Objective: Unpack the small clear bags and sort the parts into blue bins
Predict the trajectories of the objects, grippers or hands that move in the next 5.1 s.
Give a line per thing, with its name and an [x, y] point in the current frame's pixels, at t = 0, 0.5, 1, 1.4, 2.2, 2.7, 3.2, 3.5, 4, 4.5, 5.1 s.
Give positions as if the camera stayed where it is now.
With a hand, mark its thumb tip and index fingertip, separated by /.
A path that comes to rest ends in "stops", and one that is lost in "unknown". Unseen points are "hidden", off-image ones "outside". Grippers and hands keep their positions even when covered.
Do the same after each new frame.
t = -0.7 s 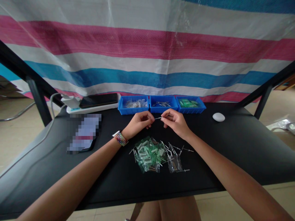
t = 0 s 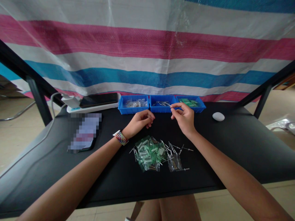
silver blind rivet: hidden hidden [172, 138] [157, 123] [158, 118] [157, 119] [158, 119] [159, 119] [158, 119] [159, 119] [173, 104]
left hand: [154, 120]/[154, 119] [154, 120]/[154, 120] [154, 120]/[155, 120] [157, 120]/[155, 123] [156, 120]/[154, 121] [157, 120]/[153, 118] [156, 120]/[154, 122] [157, 121]/[154, 121] [155, 117]/[153, 121] [156, 121]/[154, 121] [154, 120]/[153, 113]
right hand: [170, 109]/[171, 108] [171, 130]/[172, 128] [176, 139]/[176, 139] [159, 125]/[161, 124] [160, 118]/[162, 118] [159, 120]/[161, 120] [160, 120]/[162, 119] [161, 117]/[163, 121] [160, 120]/[162, 119] [161, 117]/[164, 121] [172, 106]/[174, 108]

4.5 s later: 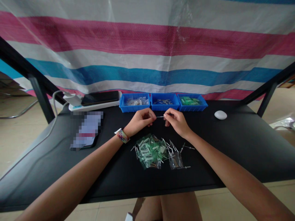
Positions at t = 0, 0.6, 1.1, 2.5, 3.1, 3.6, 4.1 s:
silver blind rivet: [160, 117] [174, 102] hidden hidden hidden hidden hidden
small clear bag of green wall plugs: [160, 149] [160, 149] [160, 149] [157, 144] [159, 115] [158, 113] [157, 115]
left hand: [157, 119]/[155, 119] [155, 119]/[154, 111] [154, 120]/[155, 114] [155, 121]/[156, 117] [158, 120]/[154, 122] [155, 112]/[150, 121] [157, 117]/[153, 118]
right hand: [162, 116]/[165, 119] [174, 104]/[175, 107] [164, 122]/[168, 125] [159, 147]/[165, 141] [163, 115]/[163, 113] [165, 113]/[164, 112] [164, 114]/[164, 109]

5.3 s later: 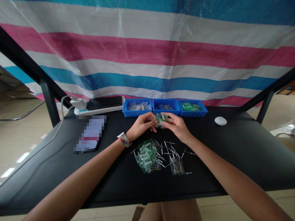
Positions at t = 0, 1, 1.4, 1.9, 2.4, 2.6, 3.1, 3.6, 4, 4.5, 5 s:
small clear bag of green wall plugs: [161, 120] [188, 109] [190, 107] stops
small clear bag of green wall plugs: [147, 149] [147, 149] [148, 149] [155, 128] [160, 120] [160, 120] [161, 119] [160, 116] [161, 118] [161, 118] [161, 121]
left hand: [160, 122]/[155, 122] [158, 120]/[156, 124] [156, 118]/[155, 122] [156, 117]/[156, 123] [159, 120]/[154, 122] [159, 120]/[154, 122] [160, 120]/[155, 121] [158, 117]/[153, 120] stops
right hand: [161, 122]/[161, 114] [186, 110]/[183, 106] [150, 143]/[147, 139] [161, 125]/[162, 127] [165, 118]/[166, 117] [164, 120]/[166, 120] [165, 118]/[166, 118] [166, 117]/[165, 117] [167, 117]/[165, 113] [163, 120]/[165, 120] [166, 121]/[163, 120]

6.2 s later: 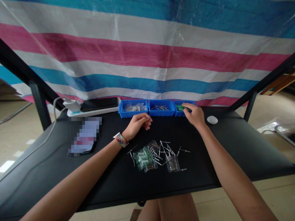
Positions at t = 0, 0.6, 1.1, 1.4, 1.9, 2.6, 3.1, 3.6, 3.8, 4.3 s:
small clear bag of screws: [153, 147] [153, 147] [153, 146] [155, 129] [157, 122] [157, 121] [158, 118] [156, 122] stops
left hand: [152, 117]/[151, 122] [151, 118]/[151, 122] [152, 118]/[151, 122] [153, 121]/[153, 125] [155, 123]/[154, 123] [156, 123]/[154, 124] [155, 119]/[151, 124] [156, 121]/[153, 124] [156, 121]/[154, 123] [152, 115]/[153, 127]
right hand: [185, 108]/[181, 105] [160, 128]/[156, 125] [154, 140]/[153, 141] [157, 126]/[158, 126] [160, 119]/[161, 118] [160, 121]/[161, 119] [160, 120]/[162, 121] [163, 121]/[160, 118] [159, 121]/[160, 121] [160, 123]/[157, 123]

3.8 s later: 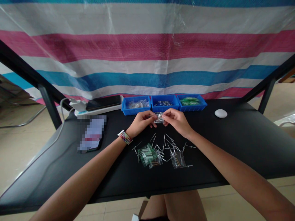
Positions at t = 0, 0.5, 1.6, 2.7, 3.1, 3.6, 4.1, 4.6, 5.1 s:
small clear bag of screws: [159, 118] [158, 118] [143, 107] [139, 104] stops
silver blind rivet: [170, 138] [170, 138] [170, 138] [164, 128] [158, 122] [158, 118] [157, 118] [158, 118] [165, 110]
left hand: [159, 117]/[157, 120] [155, 111]/[156, 123] [148, 108]/[144, 108] [153, 121]/[153, 123] [156, 121]/[155, 125] [156, 120]/[152, 121] [154, 118]/[153, 120] stops
right hand: [162, 117]/[163, 116] [163, 119]/[160, 118] [163, 117]/[163, 114] [169, 128]/[168, 127] [161, 122]/[162, 122] [162, 119]/[163, 122] [161, 119]/[163, 120] [161, 120]/[162, 117] [167, 111]/[169, 112]

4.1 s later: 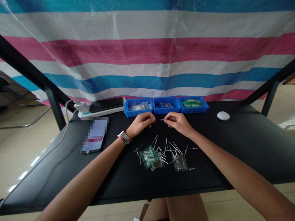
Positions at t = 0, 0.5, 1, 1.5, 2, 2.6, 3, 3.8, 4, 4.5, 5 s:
silver blind rivet: [159, 120] [160, 120] [167, 113] hidden hidden hidden hidden hidden hidden hidden hidden
silver blind rivet: [154, 139] [154, 139] [154, 139] [154, 139] [157, 125] [160, 121] [159, 121] [159, 121] [159, 121] [165, 113] hidden
right hand: [163, 121]/[165, 122] [163, 122]/[164, 119] [169, 113]/[171, 114] [162, 125]/[160, 127] [162, 127]/[162, 127] [163, 122]/[165, 121] [162, 123]/[163, 121] [161, 122]/[164, 121] [162, 121]/[164, 120] [168, 114]/[170, 113] [169, 119]/[166, 121]

